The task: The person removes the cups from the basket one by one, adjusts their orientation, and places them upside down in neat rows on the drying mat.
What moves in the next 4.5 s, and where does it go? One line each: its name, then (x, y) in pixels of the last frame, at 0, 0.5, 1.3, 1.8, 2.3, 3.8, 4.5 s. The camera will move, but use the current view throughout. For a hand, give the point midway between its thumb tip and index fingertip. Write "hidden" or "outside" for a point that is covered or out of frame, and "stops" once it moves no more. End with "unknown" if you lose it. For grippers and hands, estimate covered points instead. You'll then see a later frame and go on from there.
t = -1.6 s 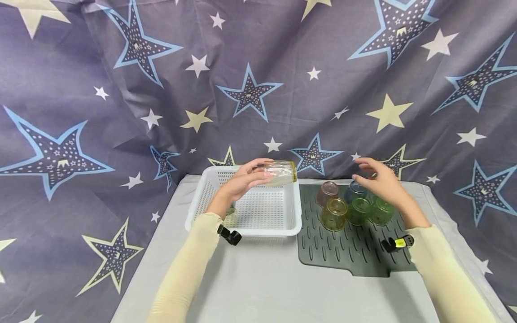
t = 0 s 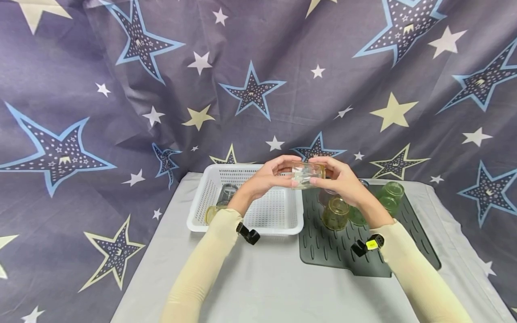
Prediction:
small pale yellow glass cup: (309, 175) (307, 178) (322, 184) (329, 191) (334, 196) (336, 226) (334, 233)
large amber glass cup: (216, 214) (216, 214) (216, 214) (216, 214) (216, 214) (224, 216) (229, 215)
left hand: (291, 171) (288, 174) (252, 188) (232, 199) (224, 207) (224, 213) (231, 213)
right hand: (303, 171) (303, 173) (317, 179) (323, 187) (325, 193) (327, 225) (324, 230)

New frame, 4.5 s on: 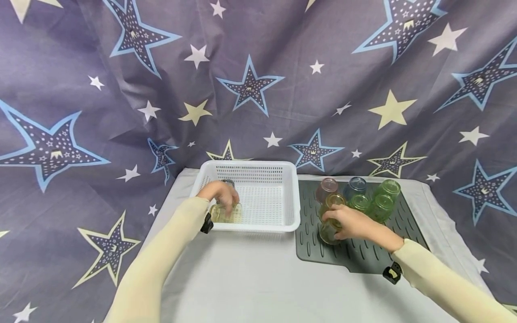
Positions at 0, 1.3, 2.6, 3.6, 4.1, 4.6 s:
large amber glass cup: (226, 214) (233, 211) (243, 207) (261, 191) (269, 181) (270, 176)
left hand: (228, 210) (236, 210) (238, 203) (247, 187) (252, 177) (252, 174)

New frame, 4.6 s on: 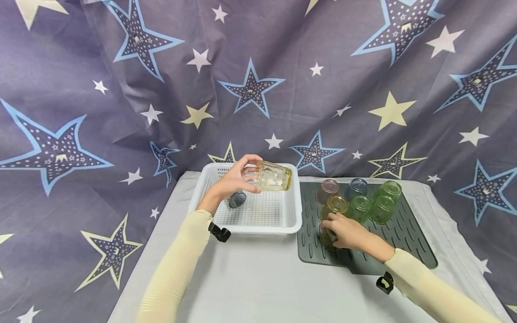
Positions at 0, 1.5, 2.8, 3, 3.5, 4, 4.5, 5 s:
large amber glass cup: (273, 177) (289, 174) (302, 174) (304, 174) (321, 177) (341, 183) (355, 187) (357, 188)
left hand: (254, 175) (270, 172) (269, 166) (260, 162) (238, 168) (226, 174) (236, 192) (239, 196)
right hand: (320, 235) (295, 169) (300, 169) (303, 169) (318, 172) (337, 178) (351, 182) (353, 184)

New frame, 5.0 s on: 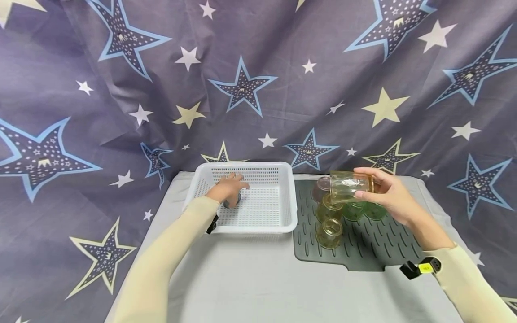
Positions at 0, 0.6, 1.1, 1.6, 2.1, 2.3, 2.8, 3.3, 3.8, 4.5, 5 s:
large amber glass cup: (351, 187) (363, 187) (366, 192) (369, 198) (370, 209) (366, 215) (360, 223) (356, 227) stops
right hand: (348, 182) (359, 182) (360, 186) (360, 194) (359, 207) (355, 212) (349, 220) (344, 225) stops

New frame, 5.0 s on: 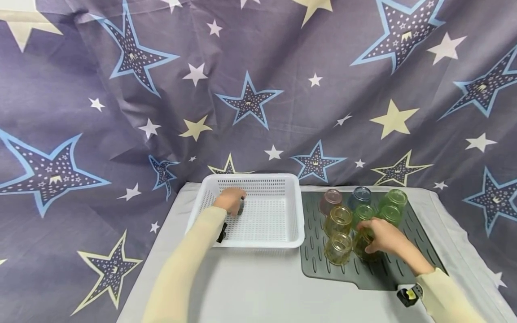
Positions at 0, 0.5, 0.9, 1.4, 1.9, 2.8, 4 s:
smoky gray glass cup: (236, 205) (233, 202) (235, 205) (241, 206) (258, 192) (273, 183) (301, 185)
left hand: (232, 205) (230, 199) (232, 202) (233, 203) (244, 187) (254, 180) (282, 183)
right hand: (354, 240) (355, 239) (355, 239) (356, 239) (356, 239) (356, 240) (307, 175)

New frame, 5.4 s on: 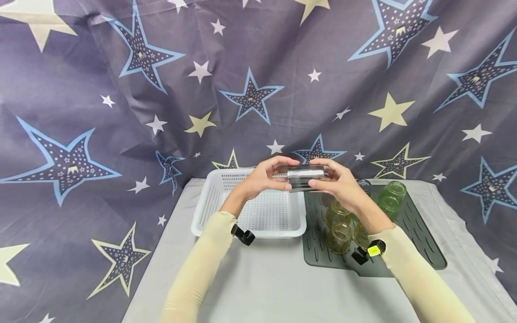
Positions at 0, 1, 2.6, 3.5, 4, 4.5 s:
smoky gray glass cup: (306, 178) (353, 170) (417, 201) (407, 217) (401, 222) (398, 226)
left hand: (286, 175) (214, 168) (202, 194) stops
right hand: (303, 173) (351, 167) (405, 200) (393, 215) (390, 220) (388, 224)

